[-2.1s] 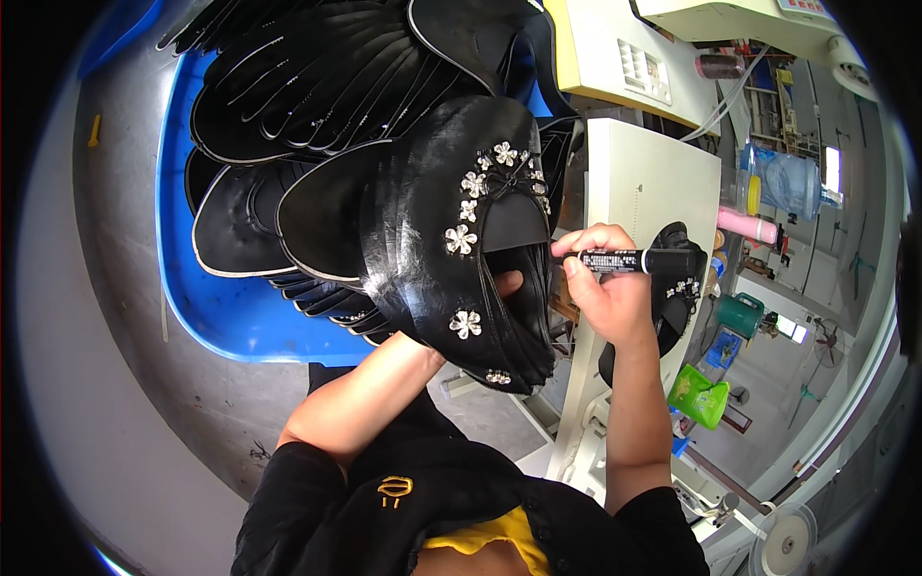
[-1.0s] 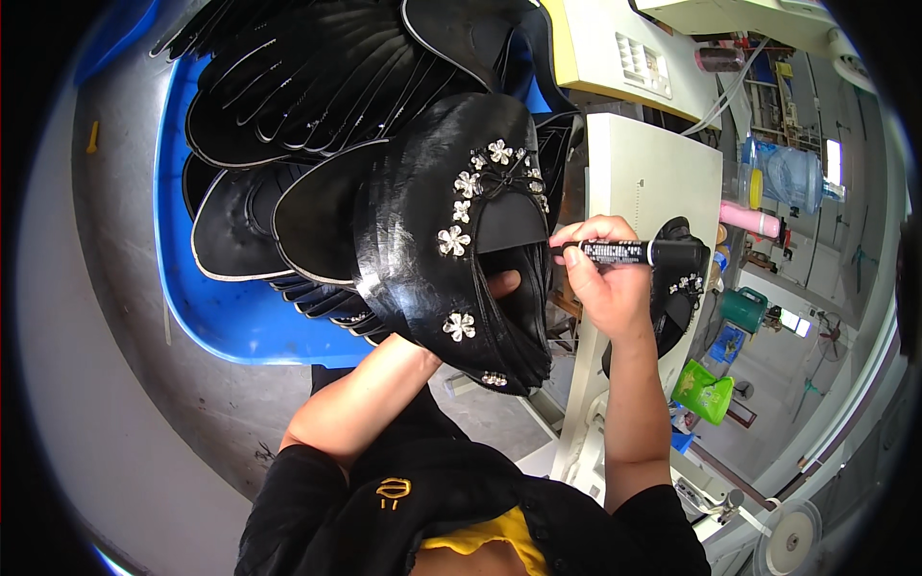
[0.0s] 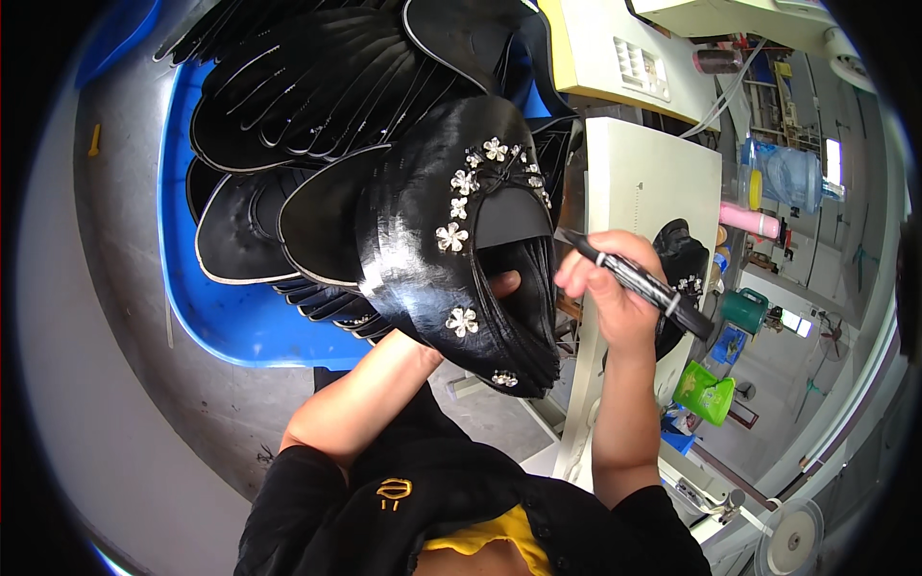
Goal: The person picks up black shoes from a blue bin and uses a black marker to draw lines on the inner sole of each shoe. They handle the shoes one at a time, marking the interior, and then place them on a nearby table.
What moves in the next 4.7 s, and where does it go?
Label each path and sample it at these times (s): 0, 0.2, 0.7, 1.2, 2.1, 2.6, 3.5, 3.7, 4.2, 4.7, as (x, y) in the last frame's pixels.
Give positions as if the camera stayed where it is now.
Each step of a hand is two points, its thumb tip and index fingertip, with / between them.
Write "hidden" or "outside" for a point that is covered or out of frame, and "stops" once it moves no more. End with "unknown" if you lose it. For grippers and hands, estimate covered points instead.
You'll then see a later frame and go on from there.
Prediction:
black marker pen: (640, 284) (594, 282) (602, 287) (710, 436) (707, 379) (643, 273) (632, 284) (630, 273) (623, 246) (619, 236)
black shoe upper with large flowers: (452, 240) (448, 243) (454, 246) (685, 357) (683, 304) stops
left hand: (520, 281)/(514, 233) (521, 282)/(514, 234) (501, 274)/(493, 232) (502, 271)/(512, 248) (516, 280)/(513, 255) (507, 270)/(504, 241) (502, 270)/(500, 243) (501, 269)/(499, 242) (493, 265)/(494, 241) (495, 265)/(498, 242)
right hand: (589, 272)/(597, 236) (548, 265)/(563, 232) (551, 266)/(573, 233) (708, 396)/(725, 389) (716, 353)/(730, 349) (596, 261)/(606, 253) (573, 269)/(585, 263) (574, 261)/(585, 258) (558, 244)/(570, 226) (552, 234)/(566, 215)

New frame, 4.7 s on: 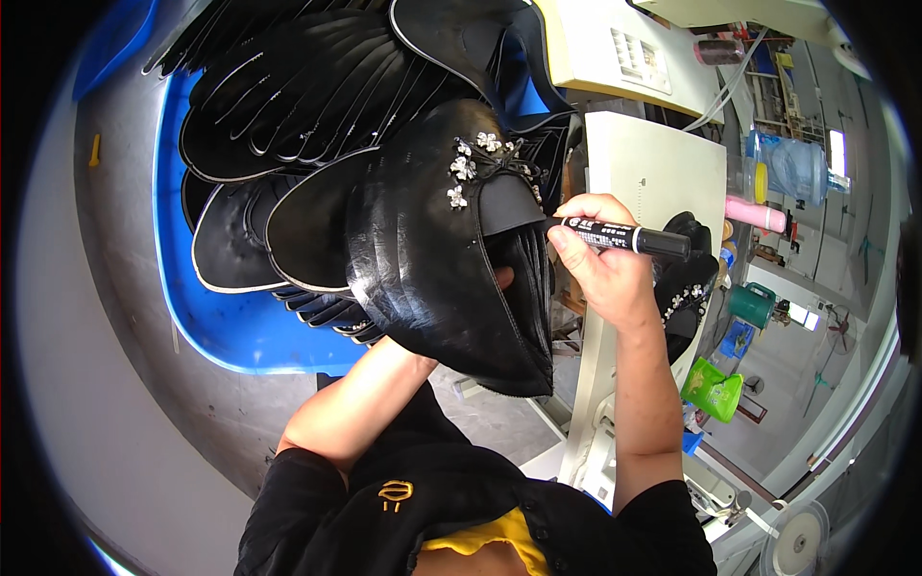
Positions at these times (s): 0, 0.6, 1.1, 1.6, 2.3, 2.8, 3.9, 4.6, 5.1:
black marker pen: (619, 236) (620, 232) (612, 239) (656, 270) (699, 454) (677, 379) (574, 310) (629, 295) (616, 301)
black shoe upper with flower trim: (444, 248) (441, 249) (439, 246) (442, 248) (686, 378) (657, 321) (657, 262) stops
black shoe upper with flower trim: hidden hidden hidden hidden (435, 241) (439, 247) (436, 263) stops
left hand: (492, 268)/(495, 245) (467, 248)/(492, 238) (478, 252)/(499, 241) (483, 259)/(500, 244) (502, 260)/(510, 247) (510, 274)/(508, 248) (516, 280)/(497, 227) (507, 276)/(496, 237) (505, 276)/(495, 246)
right hand: (550, 236)/(564, 215) (551, 230)/(563, 213) (545, 245)/(556, 214) (612, 260)/(615, 222) (698, 428)/(719, 417) (676, 356)/(694, 353) (529, 280)/(553, 242) (573, 297)/(586, 274) (552, 306)/(559, 284)

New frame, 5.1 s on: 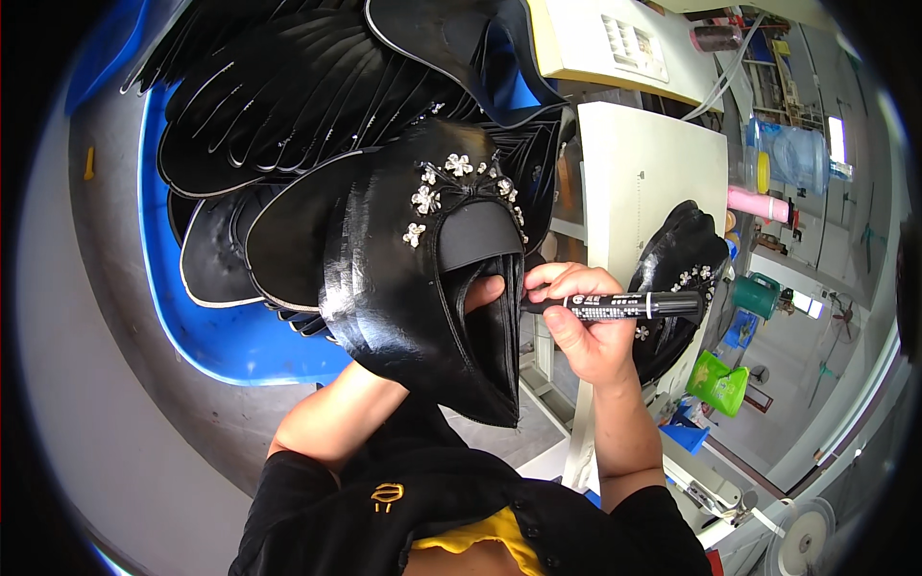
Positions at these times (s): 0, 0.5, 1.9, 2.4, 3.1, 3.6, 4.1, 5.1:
black marker pen: (615, 305) (612, 294) (618, 276) (600, 278) (609, 271) (614, 279) (609, 303) (607, 294)
stack of black shoe uppers: (403, 274) (402, 269) (405, 270) (405, 270) (415, 272) (414, 273) (411, 272) (395, 253)
left hand: (497, 280)/(485, 249) (494, 283)/(485, 250) (501, 279)/(491, 241) (500, 276)/(486, 233) (500, 278)/(485, 227) (500, 277)/(486, 234) (502, 278)/(490, 242) (481, 282)/(482, 267)
right hand: (546, 312)/(554, 289) (542, 300)/(554, 281) (540, 274)/(549, 257) (523, 263)/(541, 246) (534, 269)/(546, 251) (540, 285)/(551, 264) (532, 313)/(545, 293) (551, 292)/(550, 285)

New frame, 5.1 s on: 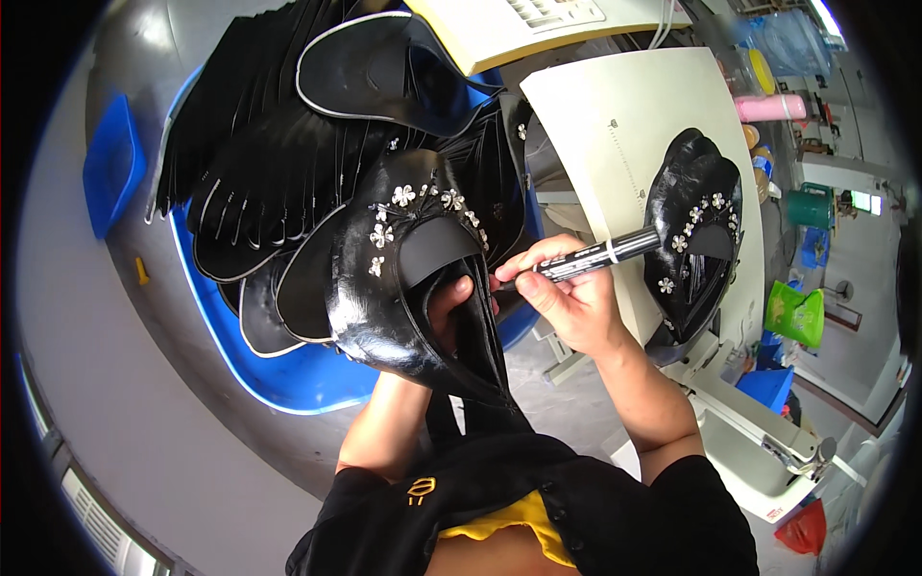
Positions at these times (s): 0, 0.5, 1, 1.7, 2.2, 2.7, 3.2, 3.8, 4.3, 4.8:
black marker pen: (582, 261) (570, 265) (573, 268) (556, 190) (550, 193) (601, 361) (682, 427) (693, 413) (718, 409) (736, 389)
stack of black shoe uppers: (403, 276) (411, 280) (406, 282) (408, 282) (412, 289) (447, 282) (744, 250) (728, 246) stops
black shoe upper with flower trim: (694, 248) (694, 248) (694, 248) (694, 248) (694, 248) (694, 248) (689, 339) (684, 345) (688, 349) (691, 333)
black shoe upper with flower trim: (409, 274) (407, 275) (410, 277) (424, 276) (428, 280) (435, 275) (690, 335) (699, 288) (707, 284) (722, 283)
left hand: (469, 282)/(477, 267) (465, 282)/(482, 274) (470, 278)/(480, 259) (487, 289)/(474, 264) (497, 295)/(474, 242) (510, 304)/(502, 272) (695, 340)/(704, 325) (690, 313)/(689, 306) (710, 312)/(709, 306) (734, 288)/(739, 302)
right hand: (521, 276)/(523, 268) (508, 290)/(509, 276) (509, 290)/(512, 275) (487, 220)/(493, 200) (476, 224)/(485, 207) (557, 352)/(581, 300) (677, 401)/(696, 398) (694, 394)/(705, 382) (715, 385)/(728, 375) (726, 367)/(746, 353)

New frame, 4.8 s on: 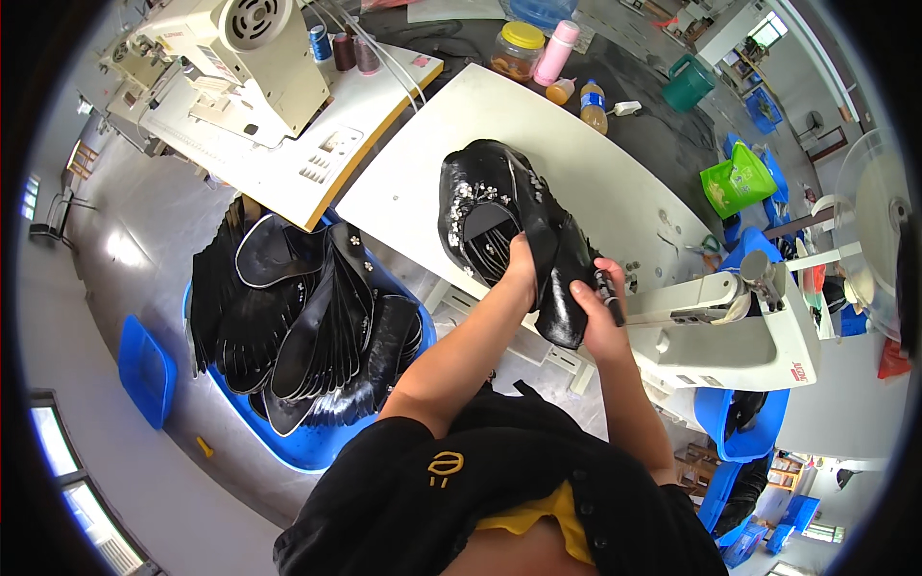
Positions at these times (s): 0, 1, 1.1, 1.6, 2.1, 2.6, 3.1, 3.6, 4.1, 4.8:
black marker pen: (609, 295) (634, 294) (632, 292) (536, 301) (602, 310) (611, 283) (655, 292) (659, 264) (678, 261) (610, 326)
black shoe upper with flower trim: (571, 281) (609, 252) (604, 254) (539, 253) (566, 265) (570, 268) (595, 278) (601, 258) (633, 241) (583, 299)
black shoe upper with flower trim: (536, 230) (512, 240) (514, 239) (451, 249) (500, 256) (512, 238) (522, 227) (549, 271) hidden hidden
black marker cap: hidden hidden hidden hidden hidden (513, 285) (517, 200) hidden hidden hidden
left hand: (550, 225)/(569, 229) (520, 208)/(532, 195) (521, 207)/(534, 194) (396, 239)/(426, 227) (502, 213)/(502, 208) (528, 299)/(517, 277) (555, 197)/(553, 189) (560, 219)/(564, 220) (565, 292)/(534, 264) (524, 278)/(525, 281)
right hand: (575, 287)/(595, 262) (619, 273)/(637, 245) (617, 274)/(634, 245) (531, 285)/(542, 262) (585, 291)/(595, 264) (593, 279)/(605, 254) (626, 289)/(633, 249) (628, 260)/(640, 230) (659, 255)/(671, 230) (593, 309)/(605, 289)

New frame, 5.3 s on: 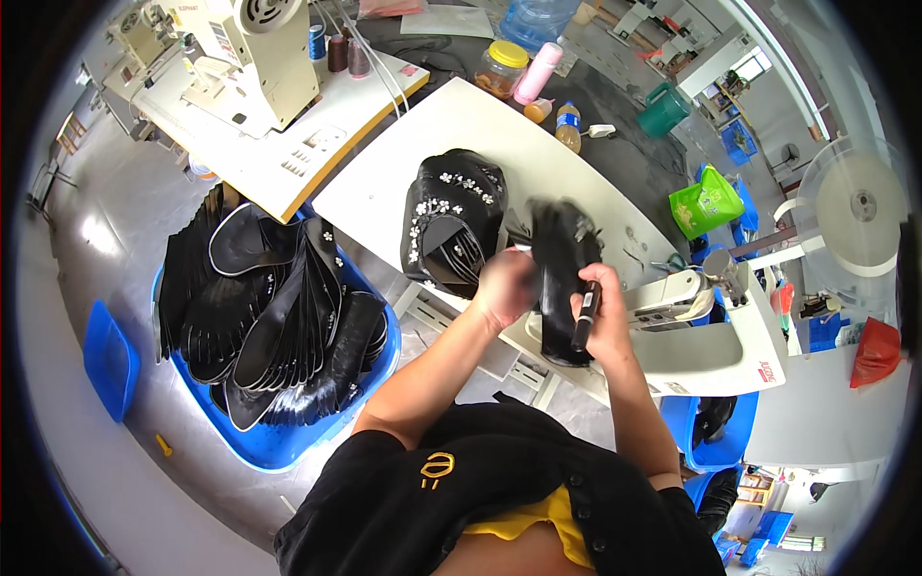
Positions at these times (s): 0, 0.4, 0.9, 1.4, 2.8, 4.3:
black marker pen: (586, 315) (592, 327) (498, 367) (520, 293) (543, 258) (537, 233)
black shoe upper with flower trim: (565, 281) (564, 299) (500, 275) (509, 242) (480, 193) (485, 185)
black marker cap: hidden (536, 261) (414, 275) (428, 213) (446, 270) (423, 215)
left hand: (532, 251)/(534, 248) (558, 254)/(561, 250) (431, 262)/(429, 262) (448, 202)/(450, 215) (471, 271)/(453, 264) (516, 214)/(504, 211)
right hand: (574, 297)/(585, 275) (574, 307)/(599, 289) (503, 345)/(497, 337) (519, 280)/(523, 267) (547, 243)/(564, 241) (520, 214)/(532, 204)

